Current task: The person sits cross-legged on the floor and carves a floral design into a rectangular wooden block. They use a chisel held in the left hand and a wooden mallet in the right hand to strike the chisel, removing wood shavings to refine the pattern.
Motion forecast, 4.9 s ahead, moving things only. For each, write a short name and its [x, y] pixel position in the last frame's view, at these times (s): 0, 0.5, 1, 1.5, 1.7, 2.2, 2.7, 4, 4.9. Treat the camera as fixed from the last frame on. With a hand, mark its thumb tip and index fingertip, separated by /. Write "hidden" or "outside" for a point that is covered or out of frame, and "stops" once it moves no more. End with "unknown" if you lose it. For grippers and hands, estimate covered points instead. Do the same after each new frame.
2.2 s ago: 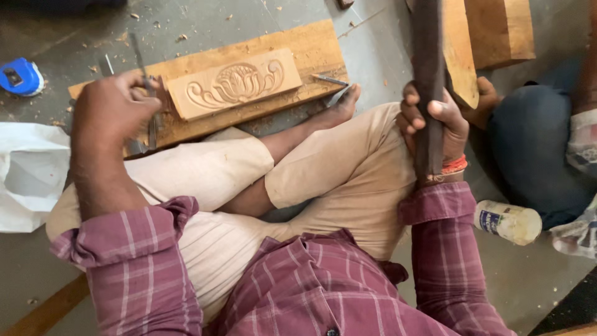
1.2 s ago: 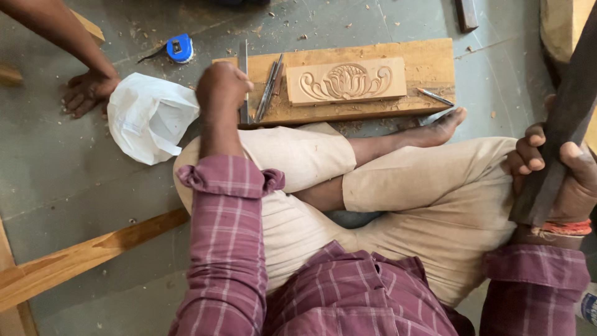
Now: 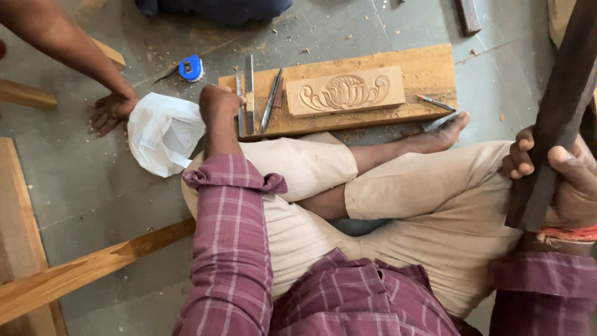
dark wooden mallet stick: [560, 112] [553, 130] [545, 141] [389, 217] [385, 220] [396, 207] [395, 219] [542, 149] [515, 110]
flat steel chisel: [240, 105] [249, 71] [372, 129] [374, 155] [375, 158] [377, 157] [374, 157] [416, 90] [419, 94]
left hand: [240, 100]/[229, 99] [244, 72]/[245, 65] [374, 137]/[378, 125] [363, 159]/[374, 151] [370, 161]/[373, 149] [369, 157]/[377, 148] [366, 156]/[376, 144] [414, 107]/[406, 91] [411, 114]/[403, 101]
right hand: [560, 149]/[536, 144] [555, 156]/[538, 140] [540, 164]/[534, 126] [427, 222]/[417, 192] [421, 226]/[403, 192] [422, 221]/[410, 185] [420, 226]/[402, 193] [513, 156]/[532, 115] [500, 124]/[515, 103]

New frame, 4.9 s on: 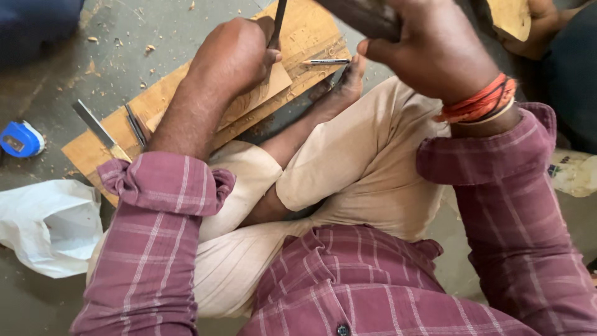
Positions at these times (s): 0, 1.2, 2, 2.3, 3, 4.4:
dark wooden mallet stick: [373, 17] [379, 26] [393, 30] [387, 26] [299, 45] [546, 72]
flat steel chisel: [277, 28] [287, 38] [286, 36] [288, 41] [253, 69] [267, 161]
left hand: [280, 56]/[265, 44] [279, 68]/[271, 59] [279, 69]/[270, 60] [278, 70]/[271, 61] [265, 77]/[249, 72] [290, 163]/[289, 160]
right hand: [365, 41]/[370, 9] [359, 62]/outside [366, 50]/outside [360, 74]/outside [349, 85]/[313, 20] [450, 144]/[460, 125]

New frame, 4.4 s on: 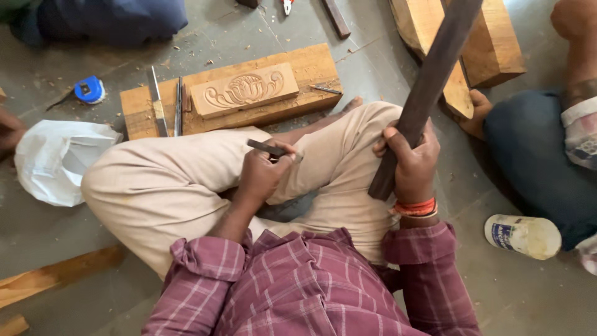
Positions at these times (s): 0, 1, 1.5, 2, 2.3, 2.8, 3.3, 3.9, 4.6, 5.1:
dark wooden mallet stick: [429, 89] [426, 137] [408, 104] [418, 89] [418, 91] [415, 91] [408, 101] [396, 96] [347, 108] [341, 114]
flat steel chisel: [274, 150] [266, 158] [265, 152] [253, 148] [258, 149] [258, 148] [313, 120] [308, 97] stops
left hand: [290, 155]/[289, 153] [284, 159]/[284, 155] [280, 152]/[281, 148] [267, 143]/[263, 143] [274, 144]/[272, 144] [276, 146]/[272, 141] [321, 123]/[311, 119] [330, 101]/[326, 91] [326, 100]/[321, 105] [325, 104]/[320, 107]
right hand: [390, 129]/[395, 122] [397, 166]/[410, 131] [387, 140]/[393, 108] [409, 121]/[399, 107] [412, 119]/[399, 109] [409, 116]/[400, 108] [402, 116]/[397, 103] [386, 120]/[390, 110] [328, 130]/[348, 112] [322, 131]/[350, 115]

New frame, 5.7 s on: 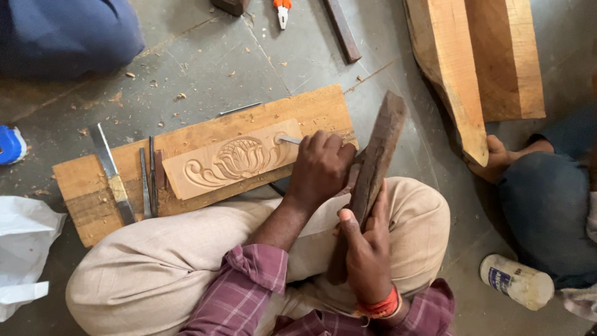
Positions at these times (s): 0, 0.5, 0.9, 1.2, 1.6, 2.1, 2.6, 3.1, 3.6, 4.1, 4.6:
dark wooden mallet stick: [370, 182] [377, 180] [369, 171] [380, 167] [384, 153] [388, 148] [402, 139] [395, 147] [369, 171] [369, 164] [390, 145]
flat steel chisel: [317, 147] [317, 145] [312, 135] [312, 135] [323, 139] [316, 135] [319, 157] [316, 149] [317, 148] [315, 137] [317, 122]
left hand: [352, 159]/[344, 159] [343, 141]/[342, 145] [334, 128]/[335, 131] [335, 125]/[336, 126] [349, 133]/[352, 127] [341, 125]/[341, 125] [348, 159]/[345, 161] [342, 151]/[340, 155] [342, 149]/[340, 153] [341, 132]/[341, 132] [342, 114]/[341, 115]
right hand: [344, 213]/[376, 177] [355, 204]/[388, 168] [357, 199]/[383, 157] [371, 186]/[395, 145] [379, 179]/[387, 136] [389, 172]/[390, 133] [415, 150]/[395, 136] [386, 179]/[399, 137] [351, 203]/[380, 165] [356, 202]/[382, 157] [379, 184]/[407, 136]

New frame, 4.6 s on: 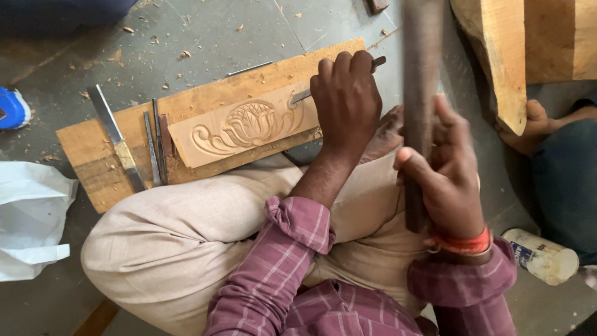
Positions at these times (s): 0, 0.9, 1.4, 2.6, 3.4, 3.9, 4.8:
dark wooden mallet stick: [420, 107] [417, 126] [413, 121] [416, 120] [411, 119] [394, 119] [413, 120]
flat steel chisel: [338, 80] [73, 204] [222, 153] [38, 232] [28, 215] [128, 206] [128, 206]
long thin dark gouge: [160, 140] [160, 140] [160, 140] [160, 140] [160, 140] [108, 134] [171, 112]
left hand: [366, 73]/[365, 75] [72, 95]/[86, 82] [243, 109]/[239, 90] [124, 137]/[106, 119] [148, 151]/[130, 147] [122, 138]/[111, 131] [177, 102]/[187, 111]
right hand: [404, 151]/[440, 98] [410, 144]/[428, 98] [409, 141]/[430, 97] [408, 142]/[432, 97] [405, 143]/[427, 97] [387, 142]/[411, 94] [404, 143]/[429, 97]

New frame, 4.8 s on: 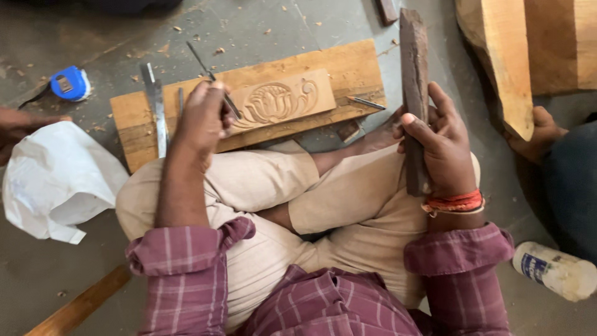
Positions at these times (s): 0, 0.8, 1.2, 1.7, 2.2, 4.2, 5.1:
dark wooden mallet stick: [415, 103] [411, 96] [405, 89] [319, 92] [322, 85] hidden [370, 38]
long thin dark gouge: [215, 81] [280, 95] [282, 93] hidden hidden [317, 62] [323, 62]
left hand: [218, 86]/[225, 95] [290, 88]/[283, 91] [292, 87]/[285, 90] [302, 94]/[295, 93] [303, 89]/[297, 82] [328, 78]/[325, 72] [323, 74]/[319, 61]
right hand: [406, 119]/[430, 86] [401, 118]/[427, 80] [379, 137]/[432, 67] [324, 106]/[281, 81] [324, 94]/[283, 66] unknown

